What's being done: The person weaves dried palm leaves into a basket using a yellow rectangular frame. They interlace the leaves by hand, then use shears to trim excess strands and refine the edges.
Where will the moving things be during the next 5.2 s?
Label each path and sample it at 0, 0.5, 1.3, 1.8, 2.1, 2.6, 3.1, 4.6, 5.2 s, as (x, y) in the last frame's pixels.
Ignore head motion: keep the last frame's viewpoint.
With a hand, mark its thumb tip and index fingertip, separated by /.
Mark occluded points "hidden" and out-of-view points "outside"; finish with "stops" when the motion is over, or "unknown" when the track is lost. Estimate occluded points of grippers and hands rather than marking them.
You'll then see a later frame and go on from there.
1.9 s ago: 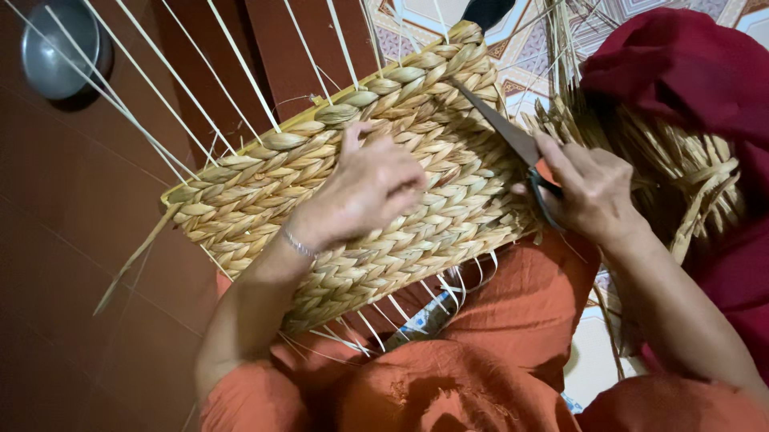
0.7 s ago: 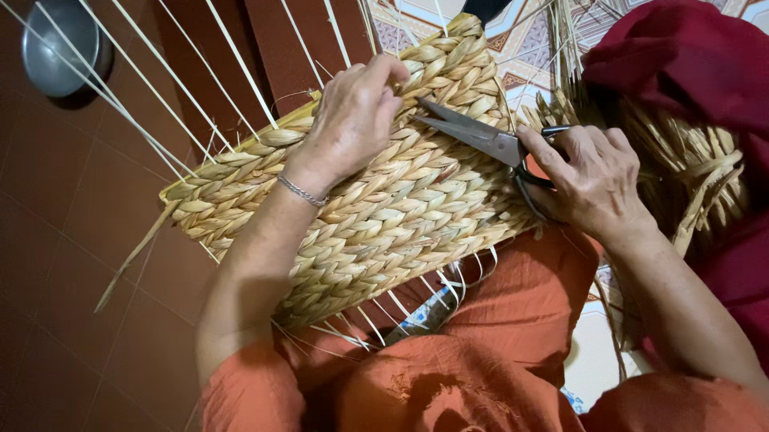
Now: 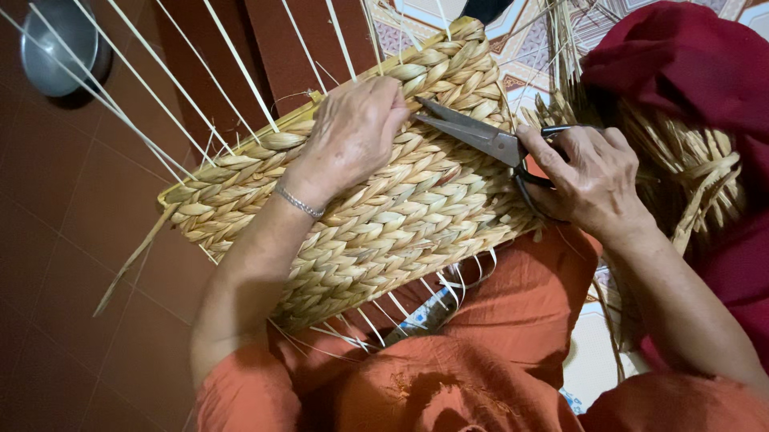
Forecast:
black-handled metal shears: (509, 149) (490, 152) (541, 170) (470, 174) (458, 171) (589, 164) (568, 183) (523, 225) (533, 231)
woven basket on yellow frame: (361, 182) (355, 184) (361, 183) (361, 180) (356, 180) (357, 178) (359, 181) (336, 179) (336, 179)
left hand: (398, 101)/(390, 117) (395, 110)/(384, 124) (395, 131)/(388, 126) (387, 129)/(380, 128) (374, 121)/(368, 124) (213, 142)/(228, 131) (228, 145)/(244, 129) (464, 189)/(463, 184) (424, 178)/(424, 176)
right hand: (526, 176)/(521, 129) (505, 181)/(502, 128) (539, 202)/(563, 154) (485, 205)/(478, 155) (492, 192)/(468, 152) (564, 186)/(590, 146) (548, 205)/(576, 167) (527, 249)/(536, 214) (525, 256)/(545, 217)

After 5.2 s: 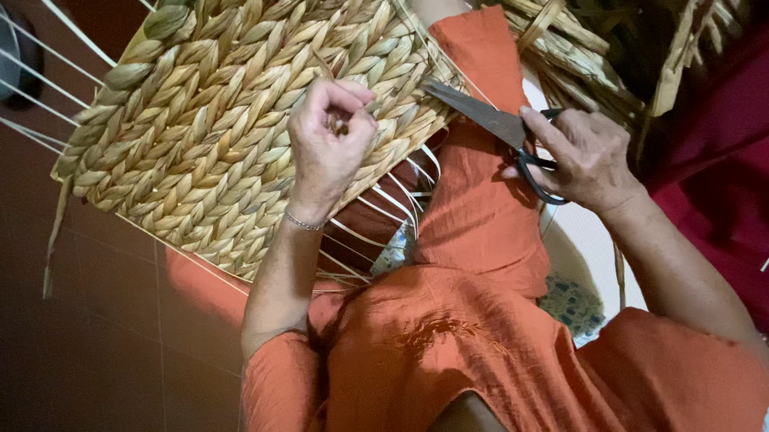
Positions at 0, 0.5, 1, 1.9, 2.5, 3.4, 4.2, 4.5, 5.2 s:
black-handled metal shears: (512, 132) (522, 149) (481, 122) (485, 172) (454, 177) (474, 173) (432, 175) (433, 176) (425, 179)
left hand: (362, 106)/(361, 104) (397, 97)/(393, 88) (400, 94)/(395, 95) (333, 177)/(330, 170) (324, 158)/(324, 160) (339, 172)/(340, 171) (328, 166)/(330, 168) (289, 181)/(289, 177) (375, 253)/(378, 253)
right hand: (508, 163)/(524, 112) (526, 176)/(529, 133) (502, 142)/(488, 110) (500, 198)/(492, 155) (468, 199)/(455, 159) (497, 193)/(479, 154) (459, 189)/(431, 160) (461, 185)/(435, 158) (448, 193)/(421, 157)

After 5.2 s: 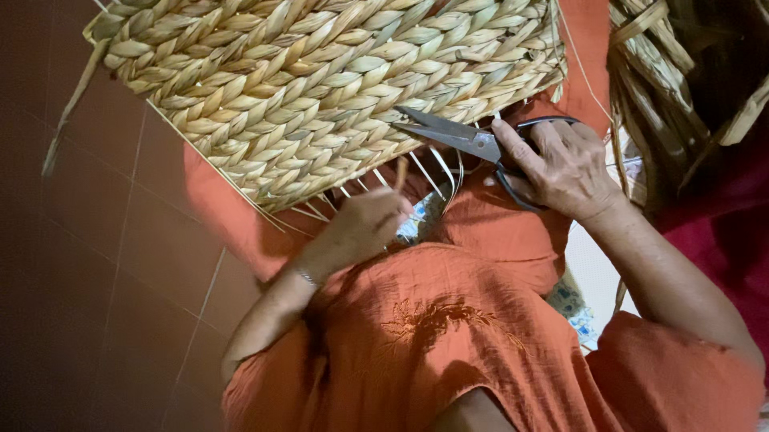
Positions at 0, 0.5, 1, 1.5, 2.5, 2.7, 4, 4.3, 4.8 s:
black-handled metal shears: (487, 148) (494, 145) (545, 153) (576, 159) (611, 136) (608, 123) (587, 94) (579, 93) (599, 159)
woven basket on yellow frame: (330, 62) (330, 62) (330, 62) (288, 39) (298, 16) (302, 15) (287, 5) (288, 2) (278, 25)
left hand: (405, 212)/(407, 213) (398, 229)/(399, 209) (216, 189)/(152, 176) (199, 145)/(179, 120) (510, 37)/(513, 26) (505, 29)/(504, 28) (440, 59)/(443, 45) (439, 59)/(442, 47) outside
right hand: (503, 170)/(495, 123) (530, 156)/(533, 113) (568, 169)/(585, 132) (550, 181)/(586, 140) (554, 168)/(602, 119) (549, 155)/(595, 107) (526, 136)/(580, 66) (526, 132)/(574, 68) (579, 162)/(618, 139)

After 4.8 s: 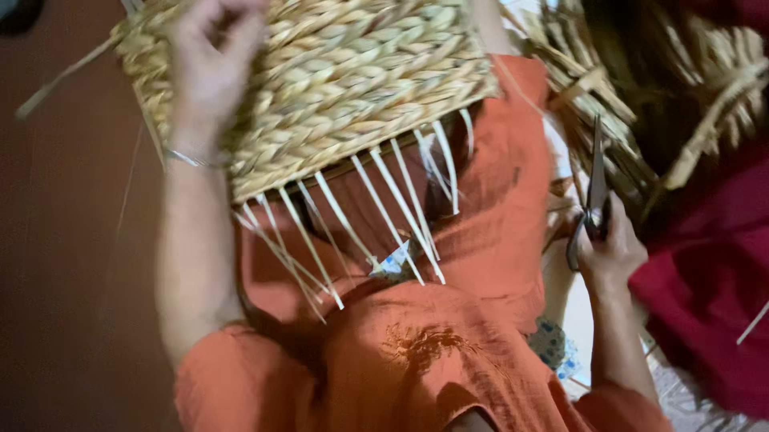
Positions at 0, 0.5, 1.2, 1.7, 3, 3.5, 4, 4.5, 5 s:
black-handled metal shears: (596, 204) (552, 242) (552, 242) (552, 242) (552, 242) (552, 242) (524, 176) (543, 239) (439, 187)
woven basket on yellow frame: (318, 66) (294, 58) (261, 48) outside (355, 60) (359, 70) stops
right hand: (576, 210)/(611, 191) (630, 142)/(637, 125) outside outside (527, 85)/(537, 49) (529, 186)/(533, 184) (531, 215)/(550, 200) (547, 272)/(564, 252) (447, 239)/(462, 194)

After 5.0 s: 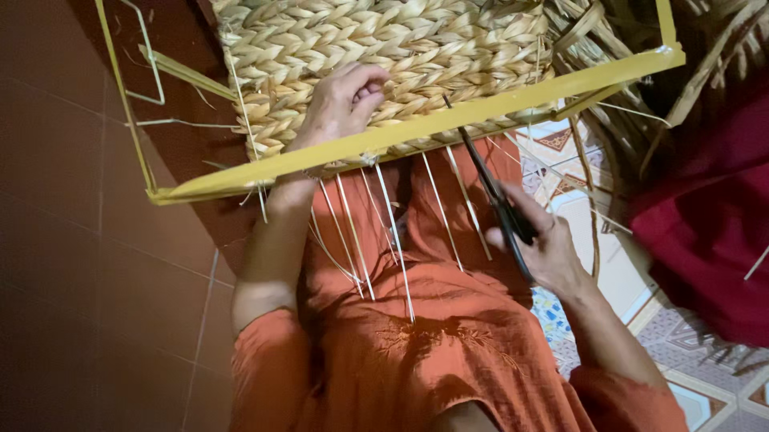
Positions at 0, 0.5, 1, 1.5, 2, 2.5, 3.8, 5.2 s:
black-handled metal shears: (495, 196) (478, 157) (473, 150) (473, 147) (467, 151) (475, 145) (361, 110) (356, 103)
woven basket on yellow frame: (387, 58) (387, 58) (387, 58) (387, 58) (387, 58) (387, 58) (386, 56) (370, 59)
left hand: (381, 93)/(386, 81) (398, 101)/(395, 95) (398, 96)/(398, 93) (401, 103)/(405, 95) (402, 89)/(397, 91) (396, 103)/(400, 93) (307, 93)/(304, 74) (271, 70)/(279, 73)
right hand: (491, 239)/(502, 189) (491, 214)/(490, 162) (485, 212)/(484, 160) (517, 198)/(484, 154) (481, 198)/(482, 154) (491, 203)/(484, 157) (448, 157)/(438, 91) (436, 141)/(418, 92)

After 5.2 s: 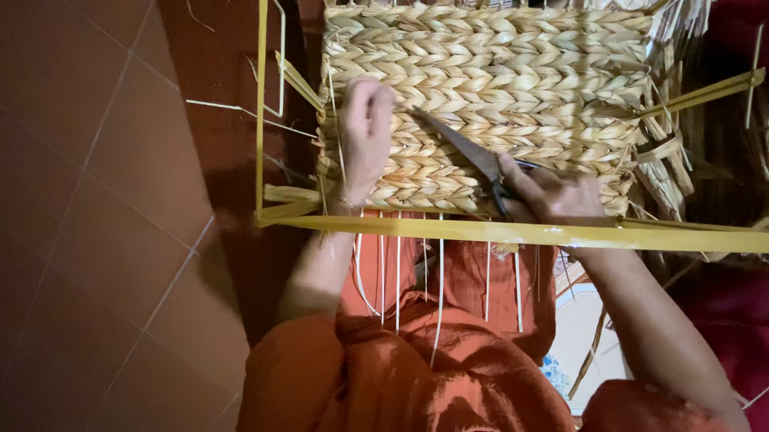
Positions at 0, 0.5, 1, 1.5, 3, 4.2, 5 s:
black-handled metal shears: (489, 166) (477, 143) (452, 140) (432, 145) (446, 108) (488, 96) (478, 100)
left hand: (382, 89)/(387, 93) (317, 111)/(317, 101) (359, 106)/(359, 102) (348, 113)/(348, 108) (334, 115)/(316, 103) (406, 27)/(410, 29) (380, 18)/(383, 22)
right hand: (504, 202)/(505, 154) (498, 189)/(493, 129) (483, 180)/(468, 123) (457, 186)/(442, 128) (457, 152)/(457, 105) (504, 138)/(507, 84) (490, 138)/(492, 91)

